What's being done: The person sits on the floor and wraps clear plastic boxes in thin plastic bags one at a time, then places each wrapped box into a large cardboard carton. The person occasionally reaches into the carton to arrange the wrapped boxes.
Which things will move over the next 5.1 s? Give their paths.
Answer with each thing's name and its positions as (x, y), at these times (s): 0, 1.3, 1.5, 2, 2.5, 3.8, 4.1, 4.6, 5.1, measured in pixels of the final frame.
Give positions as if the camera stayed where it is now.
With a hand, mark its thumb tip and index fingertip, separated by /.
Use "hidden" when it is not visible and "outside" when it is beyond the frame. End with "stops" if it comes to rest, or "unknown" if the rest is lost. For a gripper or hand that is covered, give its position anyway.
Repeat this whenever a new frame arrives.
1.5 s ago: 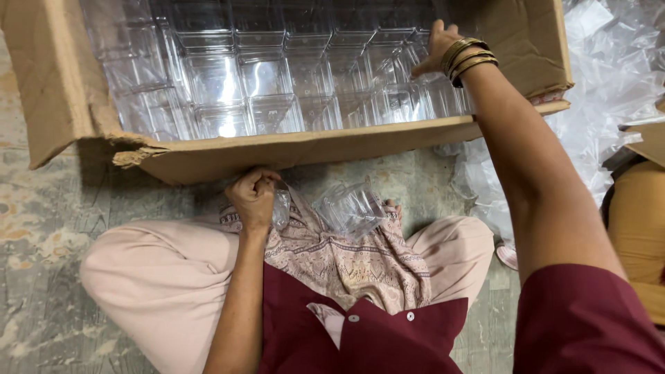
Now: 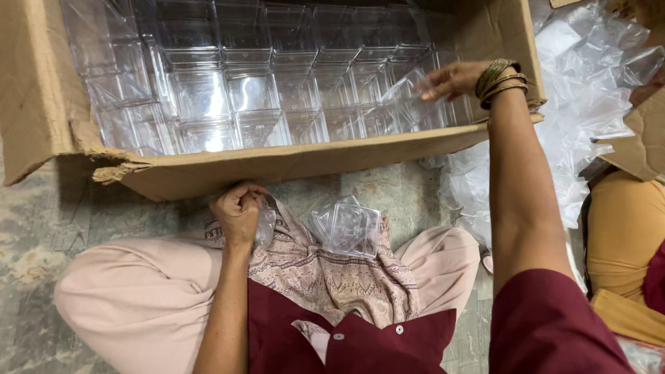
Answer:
clear plastic box: (407, 96) (401, 114) (398, 115) (430, 147) (383, 193) (414, 255) stops
thin clear plastic bag: (264, 222) (263, 224) (263, 224) (270, 233) (272, 292) (360, 318) (355, 314) (368, 314) (362, 319)
left hand: (244, 193)/(262, 191) (243, 196)/(263, 191) (244, 195)/(262, 190) (257, 203)/(274, 199) (262, 251)/(279, 244) (361, 320)/(362, 266) (360, 305)/(356, 292) (370, 310)/(366, 295) (362, 304)/(360, 297)
right hand: (420, 98)/(413, 82) (423, 121)/(422, 98) (415, 126)/(411, 92) (456, 175)/(455, 129) (398, 215)/(393, 199) (377, 302)/(368, 291) (388, 305)/(375, 284) (385, 304)/(380, 300) (382, 296)/(371, 298)

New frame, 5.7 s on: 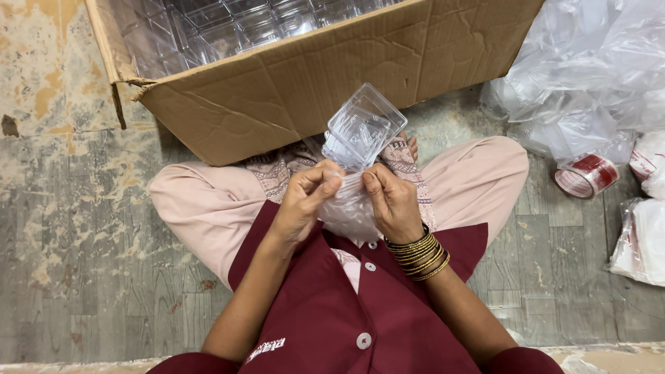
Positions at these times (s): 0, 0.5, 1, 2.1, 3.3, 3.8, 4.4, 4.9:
thin clear plastic bag: (348, 206) (378, 191) (365, 145) (352, 182) hidden hidden hidden hidden
white stack of plastic bags with red markings: (649, 164) (649, 164) (649, 164) (649, 164) (649, 164) outside (479, 165) (458, 166)
left hand: (336, 180)/(340, 186) (352, 189)/(360, 179) (361, 114)/(352, 105) (343, 134)/(356, 132) (224, 178)/(208, 169) (239, 181)/(232, 178) (406, 215)/(398, 162) (412, 228)/(417, 195)
right hand: (367, 175)/(365, 187) (417, 173)/(421, 156) (398, 136)/(396, 111) (395, 152)/(378, 135) (658, 81)/outside outside (532, 178)/(527, 170) (503, 197)/(505, 187)

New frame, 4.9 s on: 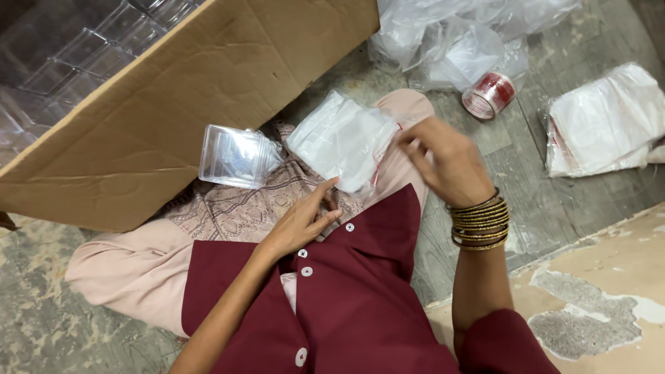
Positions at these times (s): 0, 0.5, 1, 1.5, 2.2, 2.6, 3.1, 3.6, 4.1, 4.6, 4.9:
white stack of plastic bags with red markings: (343, 141) (341, 125) (333, 119) (334, 116) (333, 116) (332, 113) (332, 111) stops
left hand: (340, 213)/(336, 177) (336, 207)/(327, 167) (342, 191)/(338, 163) (346, 193)/(333, 157) (345, 194)/(332, 160) (343, 194)/(330, 161) (341, 193)/(328, 160) (343, 190)/(324, 157) (341, 180)/(318, 149) (334, 174)/(316, 145) (333, 174)/(315, 142)
right hand: (402, 153)/(400, 142) (384, 157)/(378, 145) (355, 148)/(350, 139) (353, 149)/(343, 144) (338, 150)/(336, 142) (331, 143)/(335, 138) (334, 149)/(336, 135) (328, 149)/(333, 141) (325, 150)/(330, 137) (324, 146)/(330, 136) (326, 140)/(329, 135)

